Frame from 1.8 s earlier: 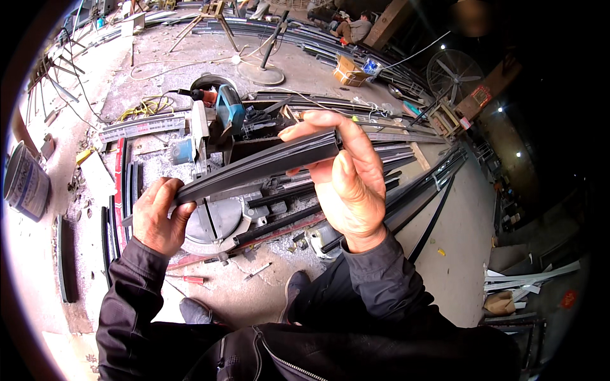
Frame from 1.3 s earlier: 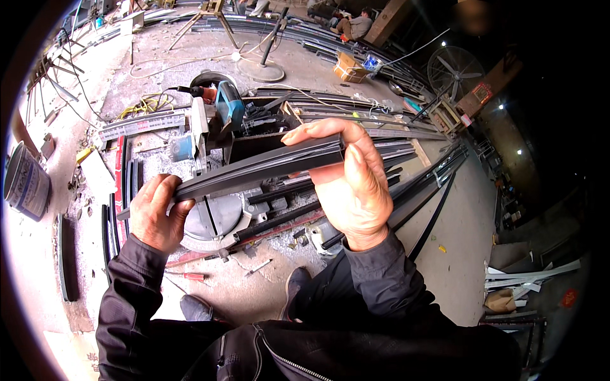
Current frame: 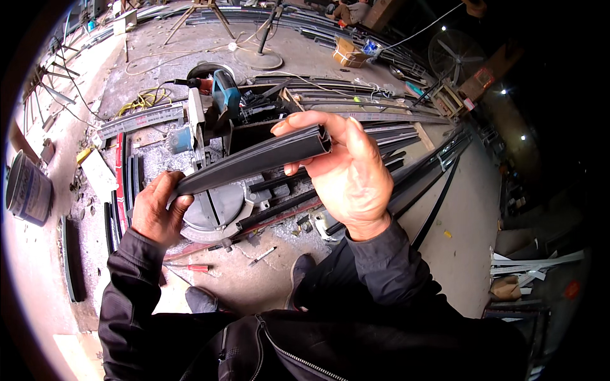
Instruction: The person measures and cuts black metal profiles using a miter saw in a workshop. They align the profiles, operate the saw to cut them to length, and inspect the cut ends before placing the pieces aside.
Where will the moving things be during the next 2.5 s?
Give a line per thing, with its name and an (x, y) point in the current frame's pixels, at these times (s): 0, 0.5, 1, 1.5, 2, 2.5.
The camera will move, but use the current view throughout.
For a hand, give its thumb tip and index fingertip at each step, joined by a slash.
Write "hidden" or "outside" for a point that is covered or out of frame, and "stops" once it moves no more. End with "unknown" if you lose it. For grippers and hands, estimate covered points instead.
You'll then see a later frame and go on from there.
long black rounded metal profile: (214, 176) (216, 178) (218, 178) (218, 179) (219, 176) (179, 198)
left hand: (196, 199)/(181, 177) (193, 198)/(183, 181) (195, 199)/(186, 182) (195, 201)/(187, 185) (200, 202)/(194, 186) (240, 192)/(225, 183)
right hand: (361, 120)/(293, 117) (360, 127)/(289, 119) (357, 129)/(291, 113) (352, 133)/(295, 106) (320, 150)/(301, 92) (336, 144)/(319, 139)

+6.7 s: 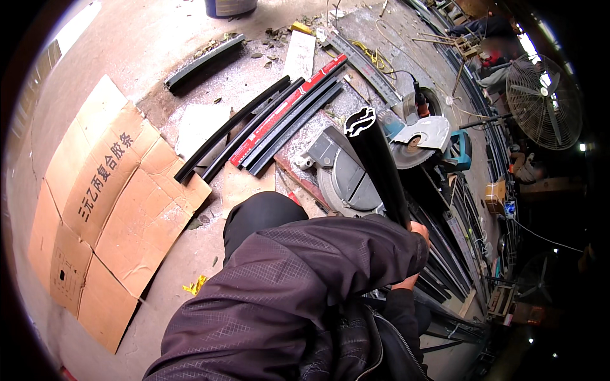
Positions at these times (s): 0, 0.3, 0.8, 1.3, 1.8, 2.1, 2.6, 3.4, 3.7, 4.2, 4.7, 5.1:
long black rounded metal profile: (393, 195) (392, 197) (378, 192) (417, 222) (444, 235) (444, 237) (446, 241) (447, 251) (442, 253) (421, 242) (438, 253) (436, 252)
shorter black grooved metal profile: hidden hidden hidden hidden hidden hidden (457, 246) (453, 251) (449, 252) (428, 241) (444, 253) (441, 253)
left hand: (416, 253)/(412, 249) (415, 254)/(411, 251) (415, 252)/(407, 244) (413, 232)/(416, 215) (411, 226)/(420, 205) (409, 229)/(417, 208) (407, 233)/(416, 217) (415, 253)/(413, 246) (411, 256)/(411, 249) (406, 256)/(409, 248) stops
right hand: (420, 251)/(409, 240) (420, 253)/(409, 241) (420, 251)/(411, 240) (459, 258)/(453, 248) (474, 263)/(479, 247) (473, 265)/(481, 249) (478, 262)/(483, 251) (482, 258)/(486, 250) (479, 257)/(483, 249) unknown

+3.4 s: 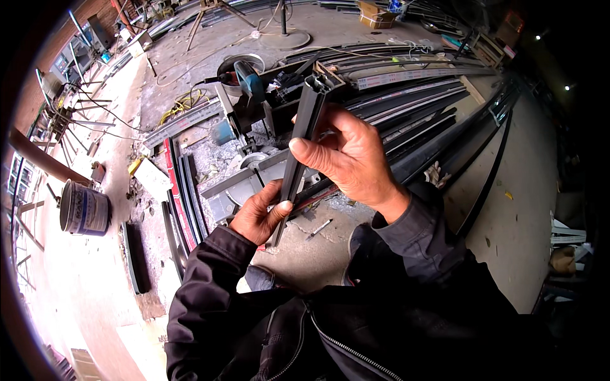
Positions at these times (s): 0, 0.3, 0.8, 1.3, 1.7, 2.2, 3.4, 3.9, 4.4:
long black rounded metal profile: (293, 176) (294, 183) (296, 184) (293, 186) (293, 188) (294, 188) (294, 189) (293, 187) (288, 186)
shorter black grooved metal profile: (299, 166) (299, 171) (301, 173) (298, 178) stops

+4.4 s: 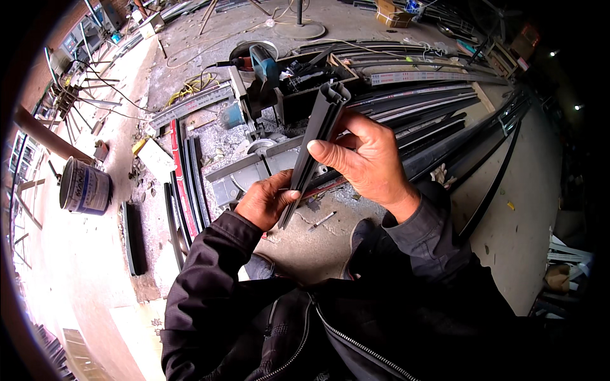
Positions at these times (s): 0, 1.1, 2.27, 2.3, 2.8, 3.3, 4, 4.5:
long black rounded metal profile: (300, 172) (236, 148) (234, 150) (234, 150) (232, 149) (225, 145) (232, 151) (253, 156)
shorter black grooved metal profile: (310, 166) (323, 173) (322, 182) (322, 182) (322, 182) (324, 181) (324, 180) (328, 179)
left hand: (300, 195)/(302, 180) (244, 151)/(234, 140) (244, 152)/(236, 148) (244, 152)/(236, 148) (244, 151)/(235, 147) (239, 147)/(230, 145) (242, 150)/(230, 141) (258, 163)/(254, 136)
right hand: (311, 148)/(314, 133) (329, 152)/(331, 140) (322, 172)/(326, 163) (322, 172)/(326, 163) (323, 171)/(326, 161) (325, 169)/(329, 158) (326, 170)/(329, 159) (330, 166)/(333, 157)

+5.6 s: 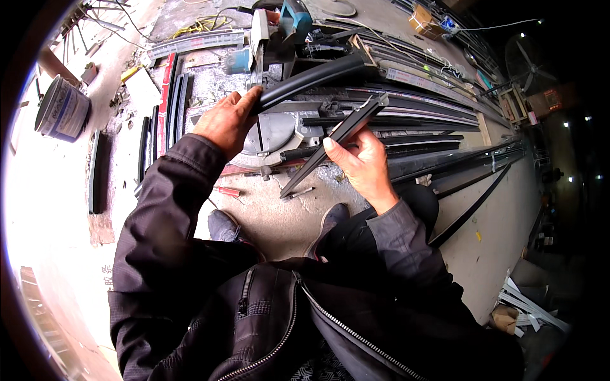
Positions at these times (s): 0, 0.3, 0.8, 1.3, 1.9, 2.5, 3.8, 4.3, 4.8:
long black rounded metal profile: (262, 101) (260, 100) (221, 109) (195, 135) (181, 143) (186, 130) (193, 127) stops
shorter black grooved metal profile: (331, 145) (330, 146) (341, 142) (323, 142) (250, 171) (232, 181) (233, 187) stops
miter saw with teal handle: (278, 29) (278, 29) (278, 29) (278, 29) (278, 29) (278, 29) (278, 29) (278, 29) (257, 68)
left hand: (253, 118)/(259, 87) (251, 118)/(257, 90) (224, 120)/(231, 94) (194, 146)/(203, 126) (186, 148)/(185, 142) (192, 134)/(189, 131) (205, 129)/(192, 132) stops
right hand: (326, 144)/(333, 133) (324, 147)/(329, 138) (338, 139)/(342, 132) (320, 127)/(325, 131) (244, 182)/(256, 177) (232, 195)/(239, 186) unknown

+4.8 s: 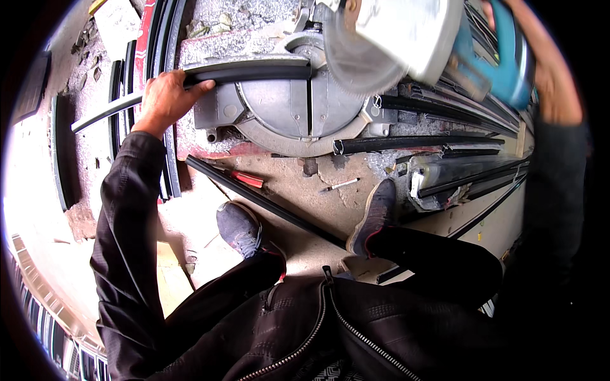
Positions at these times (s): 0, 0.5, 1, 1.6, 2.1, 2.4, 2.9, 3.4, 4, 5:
miter saw with teal handle: (419, 40) (376, 84) (375, 85) (377, 81) (380, 79) (378, 81) (376, 84) (382, 79) (377, 83) hidden
right hand: outside (454, 98)/(473, 76) (455, 100)/(472, 78) (461, 91)/(475, 66) (466, 86)/(478, 60) (464, 87)/(478, 64) (459, 93)/(475, 71) (468, 81)/(480, 57) (459, 93)/(476, 69) unknown

